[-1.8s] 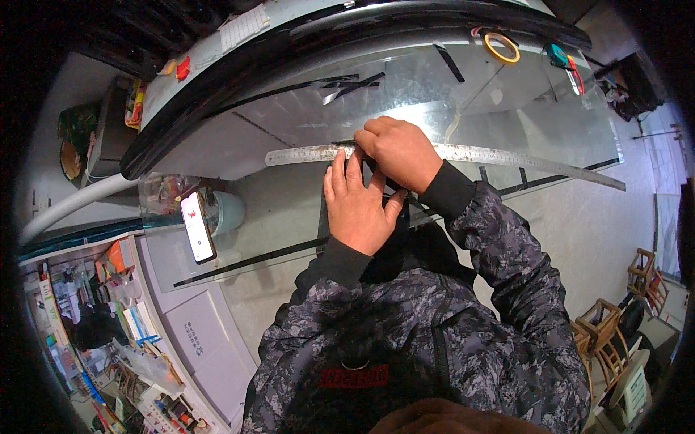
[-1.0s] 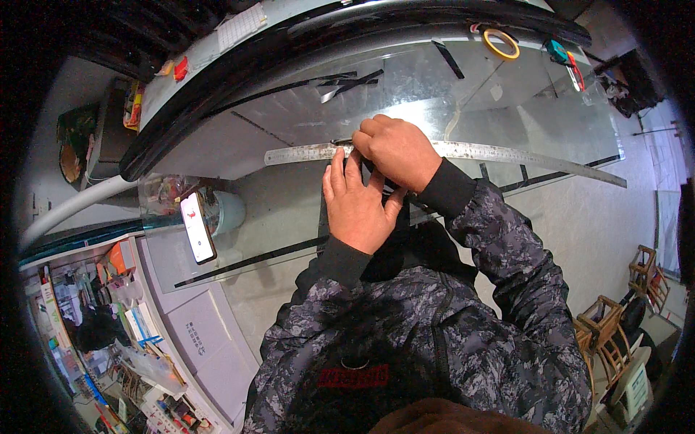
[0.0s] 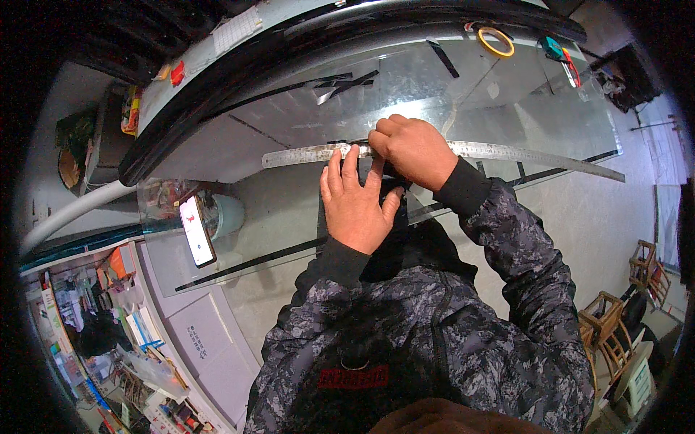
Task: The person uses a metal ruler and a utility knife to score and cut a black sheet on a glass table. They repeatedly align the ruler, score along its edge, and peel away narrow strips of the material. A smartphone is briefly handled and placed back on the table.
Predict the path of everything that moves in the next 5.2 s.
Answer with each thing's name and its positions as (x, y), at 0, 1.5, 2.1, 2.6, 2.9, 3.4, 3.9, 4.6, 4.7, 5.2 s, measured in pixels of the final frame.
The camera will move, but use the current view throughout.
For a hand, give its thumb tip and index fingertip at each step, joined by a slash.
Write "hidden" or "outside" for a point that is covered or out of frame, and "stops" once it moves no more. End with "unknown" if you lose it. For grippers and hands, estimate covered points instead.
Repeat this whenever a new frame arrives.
silver utility knife: (363, 141) (419, 140) (427, 140) (430, 110) (445, 116) stops
narrow black strip: hidden hidden hidden (366, 140) (359, 138) (374, 102) (384, 106) stops
right hand: (383, 154)/(382, 145) (432, 150)/(431, 144) (441, 151)/(440, 144) (432, 128)/(424, 107) (390, 164)/(372, 143) (398, 142)/(386, 116) (447, 126)/(450, 109) (452, 132)/(452, 118) stops

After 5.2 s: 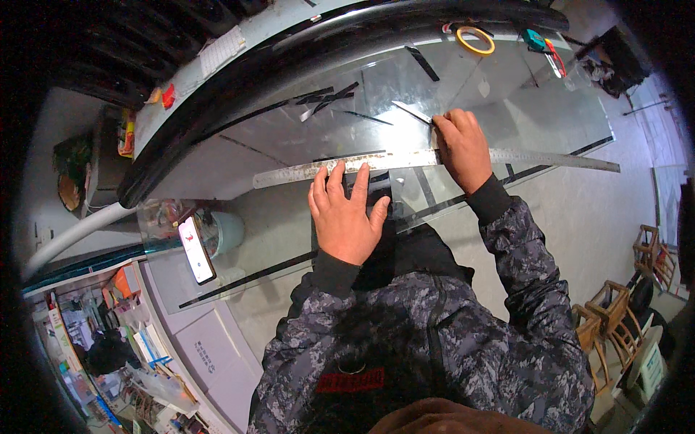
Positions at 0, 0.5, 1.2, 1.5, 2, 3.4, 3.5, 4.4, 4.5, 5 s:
silver utility knife: (426, 120) (422, 120) (423, 119) (423, 119) (424, 120) (344, 157) stops
right hand: (438, 135)/(435, 119) (434, 129)/(432, 115) (434, 134)/(434, 126) (435, 135)/(434, 124) (437, 132)/(431, 114) (363, 167)/(362, 156) stops

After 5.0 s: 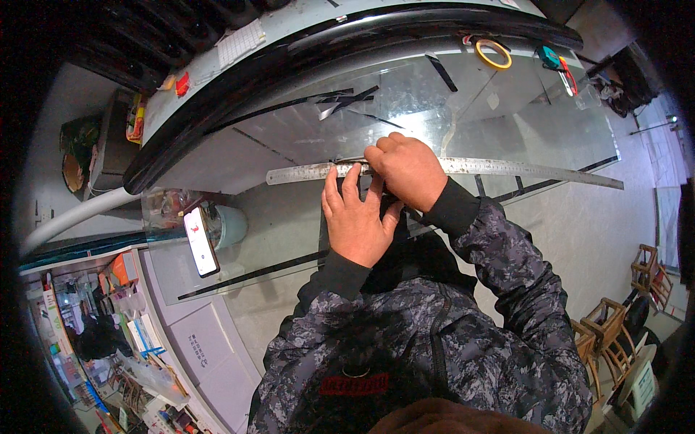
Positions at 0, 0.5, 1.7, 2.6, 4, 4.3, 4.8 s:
silver utility knife: (359, 158) (371, 159) (417, 157) (433, 158) (447, 129) stops
narrow black strip: hidden hidden hidden (360, 159) (360, 159) (361, 159) (376, 123)
right hand: (380, 171)/(379, 161) (392, 169)/(390, 159) (433, 163)/(431, 158) (452, 163)/(449, 158) (399, 184)/(380, 164) (402, 179)/(385, 158) (405, 168)/(395, 144)

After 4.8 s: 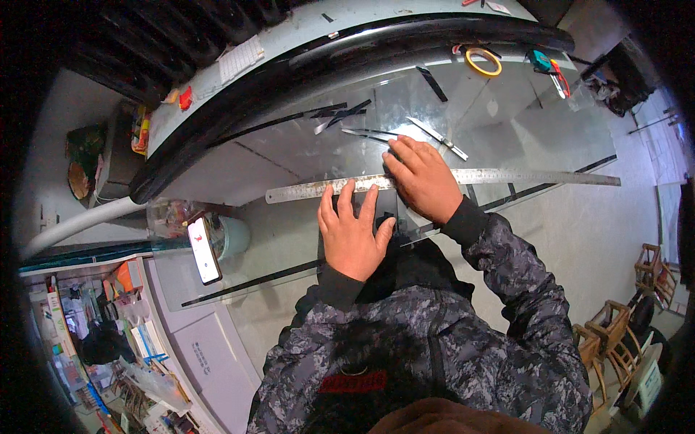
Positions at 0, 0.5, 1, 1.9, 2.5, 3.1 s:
right hand: (398, 178)/(388, 156) (392, 171)/(388, 152) (441, 156)/(445, 135) (447, 159)/(442, 139) stops

